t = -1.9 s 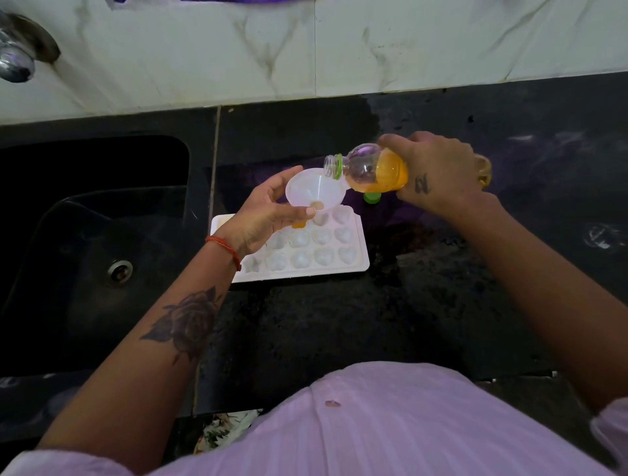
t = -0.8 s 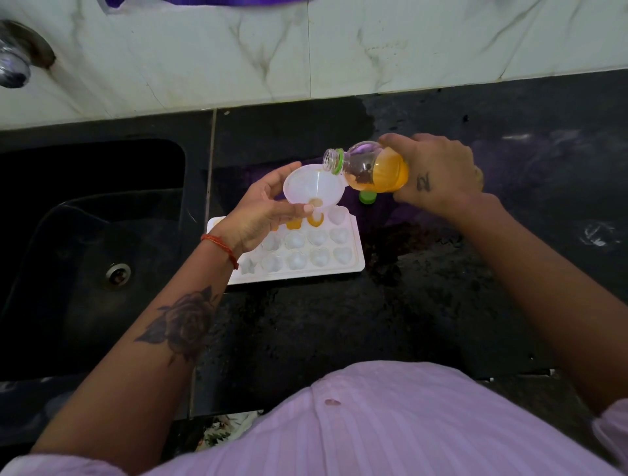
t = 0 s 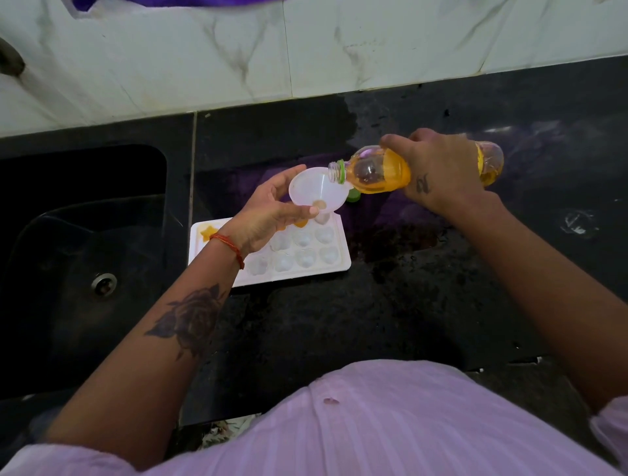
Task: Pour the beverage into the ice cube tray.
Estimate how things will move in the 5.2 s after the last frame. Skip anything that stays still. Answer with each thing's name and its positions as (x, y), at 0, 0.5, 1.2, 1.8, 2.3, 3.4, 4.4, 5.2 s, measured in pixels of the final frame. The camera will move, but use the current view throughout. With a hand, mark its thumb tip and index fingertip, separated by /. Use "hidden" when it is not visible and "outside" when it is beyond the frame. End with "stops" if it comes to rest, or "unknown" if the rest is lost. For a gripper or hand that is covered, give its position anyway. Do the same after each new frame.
plastic bottle of orange drink: (419, 167) (419, 166) (357, 159) (268, 187) (284, 185) (302, 186) (305, 186) (344, 186)
small white plastic funnel: (319, 191) (319, 192) (276, 187) (187, 224) (185, 230) (209, 223) (213, 218) (248, 220)
left hand: (316, 212)/(310, 173) (316, 212)/(311, 173) (272, 215)/(264, 170) (186, 255)/(178, 205) (184, 258)/(178, 211) (205, 251)/(203, 202) (208, 245)/(207, 197) (243, 247)/(241, 199)
right hand: (400, 177)/(387, 137) (398, 178)/(386, 136) (345, 187)/(332, 130) (258, 206)/(230, 161) (269, 198)/(241, 161) (289, 197)/(266, 157) (299, 204)/(274, 156) (320, 196)/(304, 158)

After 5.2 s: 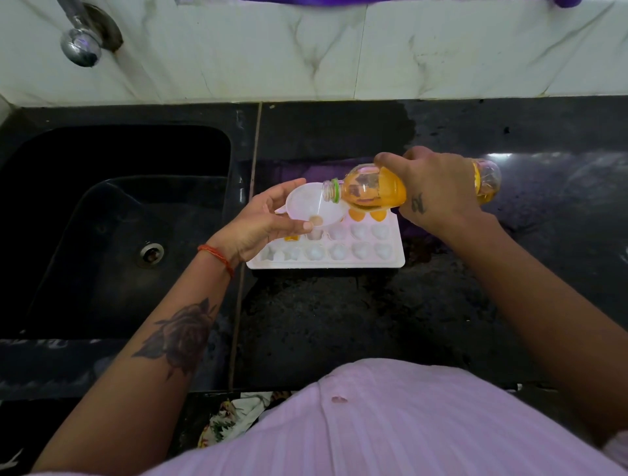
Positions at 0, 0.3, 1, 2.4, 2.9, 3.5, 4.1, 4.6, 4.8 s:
plastic bottle of orange drink: (414, 184) (413, 183) (433, 187) (415, 185) (437, 190) (446, 193) (460, 191) (478, 196) (476, 194)
small white plastic funnel: (316, 206) (314, 206) (335, 200) (315, 202) (336, 201) (338, 204) (354, 197) (364, 202) (362, 202)
left hand: (310, 230)/(310, 186) (309, 230)/(309, 186) (328, 226)/(330, 183) (310, 226)/(310, 183) (329, 226)/(328, 184) (333, 226)/(330, 186) (346, 221)/(344, 182) (357, 225)/(354, 185) (356, 225)/(354, 185)
right hand: (388, 192)/(379, 154) (387, 192)/(377, 151) (412, 196)/(405, 152) (389, 191)/(382, 151) (420, 193)/(408, 153) (427, 194)/(416, 157) (439, 193)/(433, 150) (460, 196)/(448, 156) (455, 195)/(444, 154)

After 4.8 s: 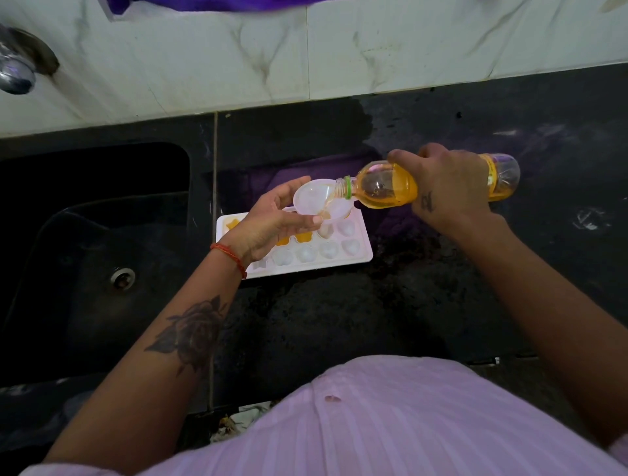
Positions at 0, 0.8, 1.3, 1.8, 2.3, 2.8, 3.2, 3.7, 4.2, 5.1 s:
plastic bottle of orange drink: (429, 182) (436, 180) (456, 183) (459, 179) (439, 184) (380, 182) (313, 195) (315, 198) (315, 194) (348, 199)
small white plastic funnel: (323, 201) (337, 193) (347, 198) (349, 199) (348, 197) (297, 202) (227, 223) (218, 238) (219, 236) (248, 232)
left hand: (319, 225)/(313, 185) (331, 216)/(329, 177) (341, 220)/(337, 181) (343, 222)/(340, 183) (342, 221)/(338, 181) (293, 232)/(292, 186) (225, 254)/(221, 204) (214, 266)/(212, 217) (214, 264)/(213, 215) (239, 260)/(243, 209)
right hand: (410, 184)/(394, 146) (415, 184)/(411, 143) (438, 181)/(424, 145) (435, 179)/(426, 144) (417, 186)/(412, 146) (360, 195)/(354, 148) (306, 207)/(276, 167) (305, 202)/(273, 174) (301, 194)/(270, 166) (336, 203)/(311, 170)

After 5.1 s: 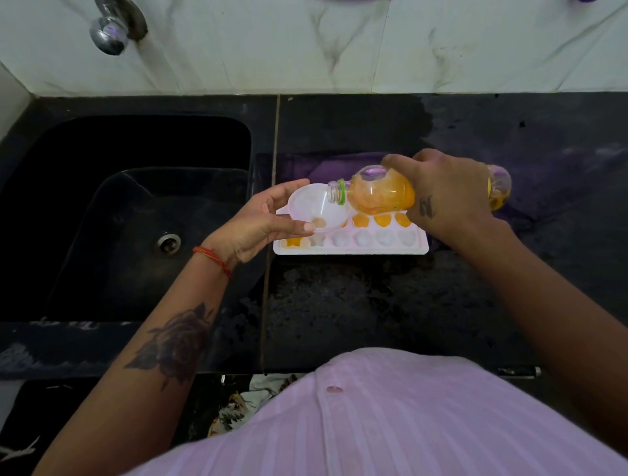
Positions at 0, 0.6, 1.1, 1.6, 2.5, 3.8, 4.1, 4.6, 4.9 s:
plastic bottle of orange drink: (421, 188) (420, 187) (431, 185) (454, 186) (473, 194) (499, 197) (517, 199) (514, 197) (502, 199)
small white plastic funnel: (318, 208) (317, 207) (330, 203) (346, 208) (367, 206) (389, 204) (399, 206) stops
left hand: (309, 232)/(313, 186) (311, 230)/(314, 186) (320, 228)/(326, 183) (337, 232)/(343, 187) (357, 230)/(363, 186) (378, 227)/(384, 183) (388, 227)/(393, 186) (388, 228)/(392, 187) (389, 225)/(396, 183)
right hand: (408, 191)/(388, 155) (405, 190)/(386, 153) (413, 191)/(400, 148) (428, 189)/(416, 150) (457, 195)/(445, 152) (478, 197)/(471, 154) (501, 199)/(487, 156) (494, 198)/(481, 157) (476, 205)/(477, 158)

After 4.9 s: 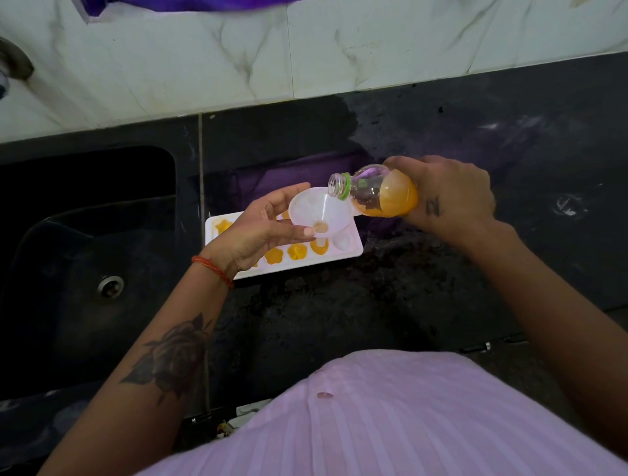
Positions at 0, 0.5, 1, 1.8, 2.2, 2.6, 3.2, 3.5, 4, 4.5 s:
plastic bottle of orange drink: (414, 192) (447, 196) (449, 190) (451, 189) (441, 191) (402, 174) (340, 117) (331, 129) (331, 136) (331, 135)
small white plastic funnel: (320, 212) (346, 213) (350, 211) (352, 211) (350, 209) (339, 182) (252, 128) (244, 132) (249, 131) (242, 126)
green bottle cap: (358, 184) (358, 184) (358, 184) (358, 184) (358, 184) (358, 184) (358, 184) (358, 184) (358, 184) (369, 171)
left hand: (309, 237)/(314, 192) (336, 238)/(335, 190) (335, 235)/(336, 191) (336, 234)/(340, 190) (335, 233)/(337, 190) (322, 212)/(326, 170) (263, 160)/(238, 121) (260, 163)/(233, 127) (277, 146)/(234, 108) (347, 130)/(316, 79)
right hand: (392, 201)/(384, 157) (434, 195)/(414, 159) (435, 195)/(417, 156) (430, 190)/(415, 152) (428, 194)/(409, 158) (392, 200)/(391, 138) (315, 130)/(339, 77) (305, 137)/(337, 91) (340, 170)/(354, 137) (365, 180)/(360, 167)

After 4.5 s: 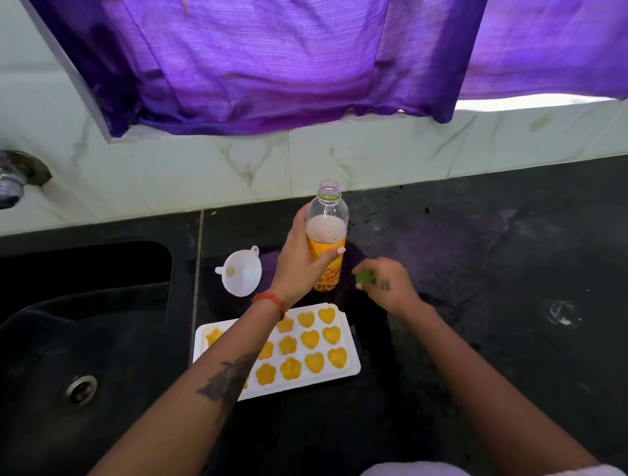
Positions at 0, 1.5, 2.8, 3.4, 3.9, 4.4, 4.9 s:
plastic bottle of orange drink: (327, 241) (327, 242) (328, 242) (327, 242) (328, 242) (322, 218) (302, 170)
green bottle cap: (364, 278) (330, 188) (332, 185) (330, 185) (331, 190) (324, 161) (304, 121)
left hand: (343, 247)/(313, 200) (343, 244)/(321, 199) (339, 243)/(317, 202) (337, 247)/(316, 207) (336, 257)/(317, 216) (275, 231)/(274, 208) (219, 281)/(227, 246)
right hand: (360, 284)/(354, 271) (330, 197)/(310, 178) (312, 191)/(335, 175) (318, 188)/(319, 176) (329, 222)/(342, 195) (305, 240)/(333, 210) (289, 191)/(314, 170)

